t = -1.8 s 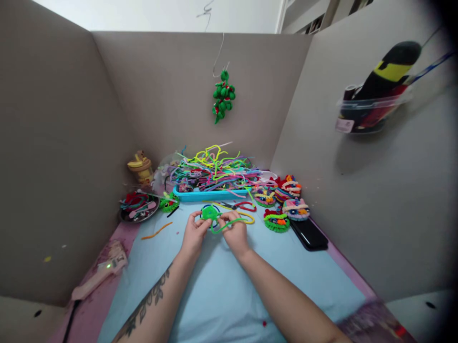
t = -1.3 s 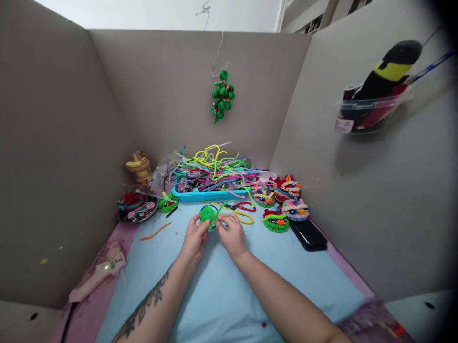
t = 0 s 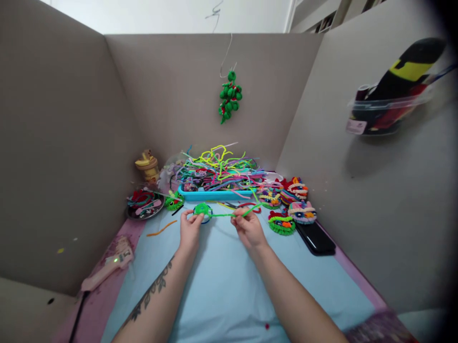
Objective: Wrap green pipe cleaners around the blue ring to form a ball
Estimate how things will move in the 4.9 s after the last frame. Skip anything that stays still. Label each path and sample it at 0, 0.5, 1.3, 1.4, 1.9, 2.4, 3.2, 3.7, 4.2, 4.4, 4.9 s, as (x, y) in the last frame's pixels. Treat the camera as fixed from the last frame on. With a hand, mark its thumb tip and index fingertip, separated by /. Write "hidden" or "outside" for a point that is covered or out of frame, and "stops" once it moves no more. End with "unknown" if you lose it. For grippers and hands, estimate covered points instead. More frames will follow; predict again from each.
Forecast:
blue ring wrapped with green pipe cleaner: (203, 212) (212, 214) (216, 212) (215, 212) (218, 215) (220, 211) (214, 212) (216, 212) (218, 215) (220, 218) (208, 217)
left hand: (204, 214)/(194, 212) (213, 218)/(205, 215) (217, 220)/(208, 214) (216, 220)/(207, 214) (218, 221)/(209, 214) (221, 223)/(210, 215) (214, 219)/(205, 212) (217, 222)/(214, 214) (215, 221)/(211, 214) (215, 223)/(212, 216) (211, 220)/(208, 214)
right hand: (235, 215)/(235, 214) (218, 222)/(216, 218) (220, 220)/(224, 222) (221, 219)/(225, 218) (226, 215)/(225, 218) (227, 214)/(224, 218) (223, 217)/(222, 217) (219, 222)/(220, 222) (233, 213)/(232, 207) (231, 217)/(226, 212) (246, 210)/(242, 205)

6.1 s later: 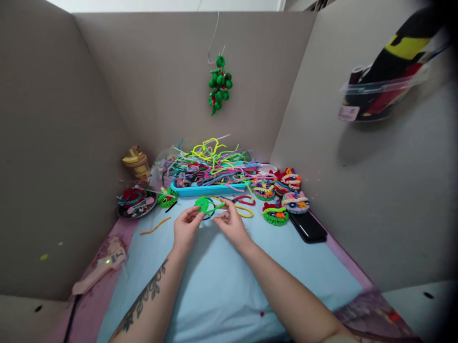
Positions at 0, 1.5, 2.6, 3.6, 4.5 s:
blue ring wrapped with green pipe cleaner: (205, 207) (209, 210) (211, 210) (197, 208) (218, 226)
left hand: (204, 215)/(200, 209) (212, 220)/(209, 214) (211, 218)/(210, 212) (201, 213)/(197, 208) (209, 219)/(209, 215)
right hand: (215, 219)/(221, 201) (218, 215)/(220, 215) (216, 217)/(216, 217) (215, 224)/(216, 229) (235, 205)/(227, 217)

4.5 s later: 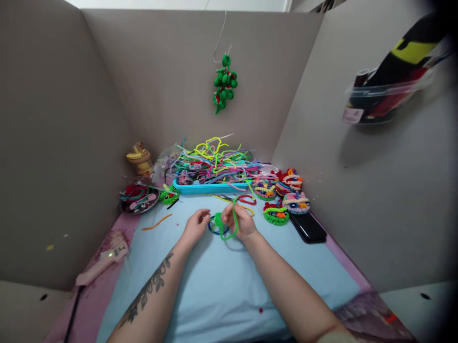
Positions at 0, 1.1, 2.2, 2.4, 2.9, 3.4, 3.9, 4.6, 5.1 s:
blue ring wrapped with green pipe cleaner: (219, 223) (209, 209) (217, 214) (217, 216) (214, 208) (213, 213) stops
left hand: (211, 216)/(211, 212) (211, 212)/(203, 203) (216, 219)/(209, 206) (214, 218)/(208, 206) (214, 217)/(214, 213) stops
right hand: (237, 203)/(229, 214) (219, 213)/(219, 210) (224, 212)/(223, 207) (224, 211)/(224, 213) (222, 209)/(223, 205) (223, 212)/(221, 212) stops

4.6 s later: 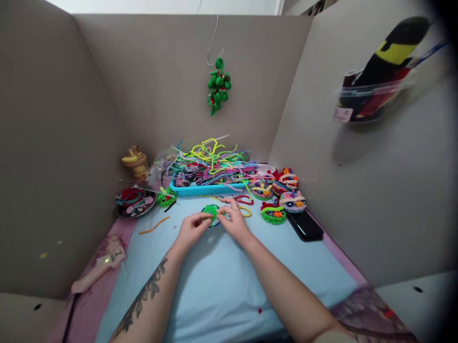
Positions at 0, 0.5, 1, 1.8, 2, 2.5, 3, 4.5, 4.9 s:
blue ring wrapped with green pipe cleaner: (210, 213) (211, 214) (209, 213) (208, 214) (205, 211) (199, 207) (205, 207) (194, 204) (207, 208)
left hand: (212, 222)/(213, 219) (211, 220)/(211, 216) (212, 220)/(210, 215) (208, 219)/(206, 213) (206, 218)/(205, 212) (204, 215)/(202, 210) (208, 218)/(208, 214) (198, 210)/(195, 205) (212, 219)/(211, 213)
right hand: (218, 215)/(218, 217) (217, 215)/(217, 217) (216, 216)/(216, 217) (222, 217)/(216, 215) (227, 213)/(221, 212) (230, 206)/(229, 205) (226, 206)/(229, 205) (213, 228)/(212, 231) (216, 214)/(220, 214)

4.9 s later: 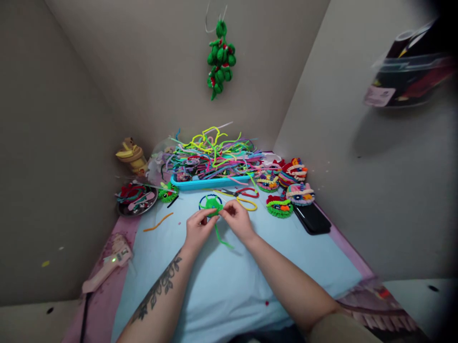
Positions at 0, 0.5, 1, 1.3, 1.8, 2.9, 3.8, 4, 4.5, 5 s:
left hand: (217, 217)/(216, 211) (219, 218)/(218, 213) (219, 219)/(220, 215) (217, 219)/(218, 215) (213, 214)/(207, 211) (213, 217)/(207, 204) (214, 216)/(210, 204) (211, 215)/(205, 203) (213, 216)/(213, 210) (209, 214)/(206, 207)
right hand: (221, 211)/(225, 211) (222, 210)/(222, 208) (221, 212)/(222, 212) (222, 212)/(221, 209) (221, 210)/(221, 210) (220, 211)/(219, 211) (223, 209)/(224, 210) (226, 206)/(227, 209) (222, 208)/(223, 213) (229, 208)/(225, 202)

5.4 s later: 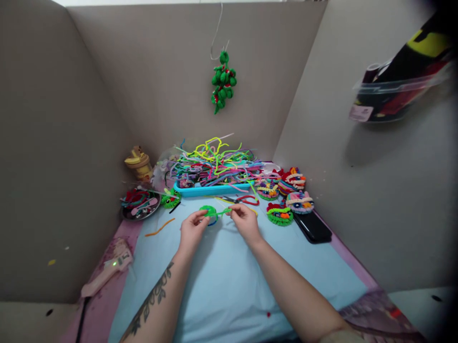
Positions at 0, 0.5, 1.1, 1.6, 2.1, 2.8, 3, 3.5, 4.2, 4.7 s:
left hand: (210, 217)/(207, 212) (213, 219)/(211, 214) (213, 224)/(215, 217) (216, 225)/(218, 218) (213, 219)/(211, 213) (213, 217)/(210, 212) (214, 219)/(212, 213) (213, 221)/(214, 215) (205, 215)/(201, 209) (213, 218)/(211, 210)
right hand: (232, 211)/(229, 210) (226, 214)/(227, 213) (218, 227)/(218, 217) (214, 231)/(217, 218) (216, 225)/(218, 218) (222, 217)/(224, 217) (220, 218)/(223, 216) (213, 229)/(219, 215) (214, 229)/(217, 223) (222, 219)/(219, 221)

